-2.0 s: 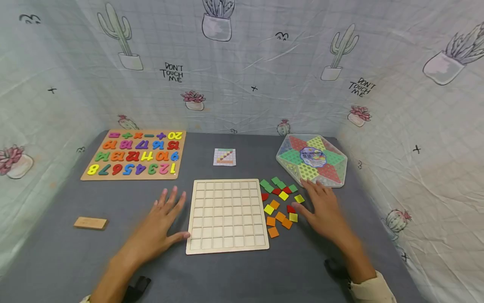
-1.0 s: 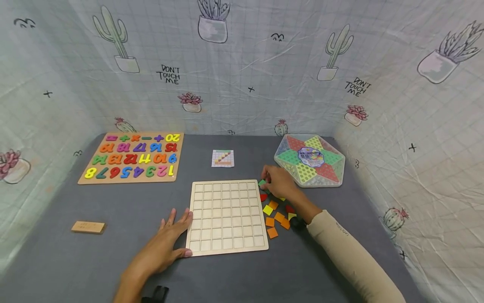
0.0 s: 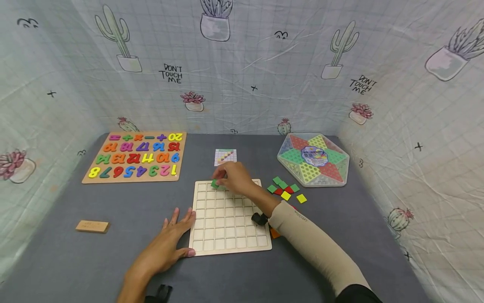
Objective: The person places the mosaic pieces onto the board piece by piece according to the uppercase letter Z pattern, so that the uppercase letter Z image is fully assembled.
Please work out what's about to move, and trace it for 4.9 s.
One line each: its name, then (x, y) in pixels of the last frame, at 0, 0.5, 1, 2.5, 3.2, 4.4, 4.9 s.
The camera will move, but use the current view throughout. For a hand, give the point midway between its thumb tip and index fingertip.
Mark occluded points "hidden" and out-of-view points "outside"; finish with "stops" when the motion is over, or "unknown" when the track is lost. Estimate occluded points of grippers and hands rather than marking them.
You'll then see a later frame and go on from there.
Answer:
green square tile: (272, 189) (272, 189) (272, 189) (256, 183) (221, 186) stops
right hand: (212, 182) (206, 184) (209, 185) (255, 183) (220, 186) (257, 178) (276, 181)

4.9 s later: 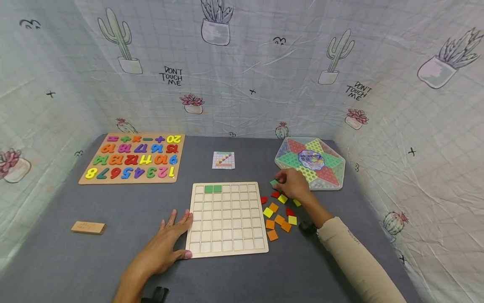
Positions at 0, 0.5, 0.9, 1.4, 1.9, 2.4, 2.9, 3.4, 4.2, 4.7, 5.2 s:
green square tile: (274, 183) (259, 180) (236, 183) (226, 188) stops
green square tile: (280, 188) (280, 188) (280, 188) (280, 188) (280, 188) (280, 188) (280, 188) (270, 187) (236, 188) stops
right hand: (273, 183) (257, 181) (235, 183) (223, 186) (224, 187) (254, 185) (277, 186) (267, 185) (235, 186) (235, 187) (264, 184)

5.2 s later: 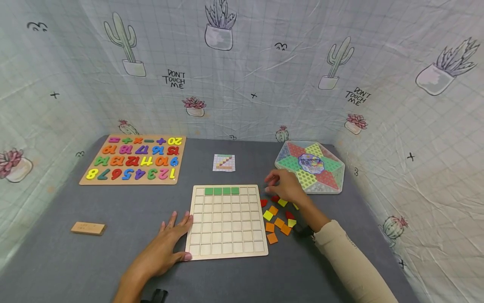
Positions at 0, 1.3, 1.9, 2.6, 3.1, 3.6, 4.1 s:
green square tile: hidden (279, 191) (247, 190) stops
red quarter-circle tile: (263, 203) (263, 203) (263, 203) (263, 203) (263, 203) (265, 201) (249, 195)
right hand: (264, 187) (277, 191) (247, 189) (243, 189) (253, 193) (263, 202) (249, 196)

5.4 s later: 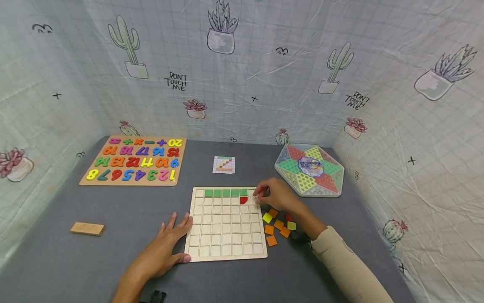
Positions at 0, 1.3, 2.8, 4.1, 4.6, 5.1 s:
yellow square tile: (267, 218) (245, 203) (235, 201) stops
red quarter-circle tile: hidden hidden (274, 202) (256, 202) (238, 209) (234, 209)
right hand: (254, 201) (245, 202) (268, 195) (250, 198) (237, 206) (232, 209)

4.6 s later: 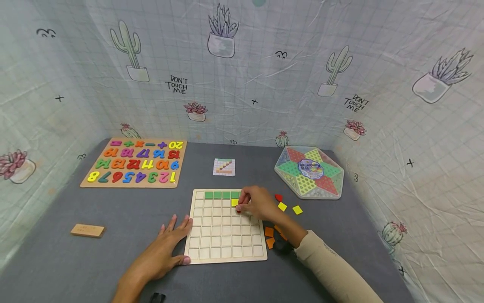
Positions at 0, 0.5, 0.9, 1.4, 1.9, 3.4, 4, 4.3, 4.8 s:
yellow square tile: (282, 206) (282, 206) (282, 206) (282, 206) (274, 207) (226, 211) stops
red quarter-circle tile: (279, 198) (279, 198) (279, 198) (279, 198) (279, 198) (279, 198) (279, 198) (279, 198) (264, 199)
right hand: (237, 208) (232, 210) (242, 207) (275, 203) (273, 208) (227, 209) (271, 197) (279, 198) (262, 200)

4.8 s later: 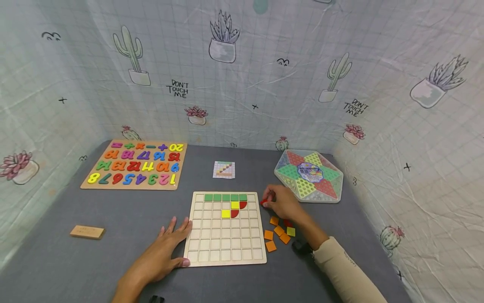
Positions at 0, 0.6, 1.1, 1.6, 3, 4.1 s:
red quarter-circle tile: (264, 201) (237, 217) (225, 222) stops
yellow square tile: (297, 213) (297, 213) (297, 213) (297, 213) (297, 214) (281, 213)
right hand: (262, 203) (234, 217) (221, 222) (225, 218) (295, 217) (280, 212)

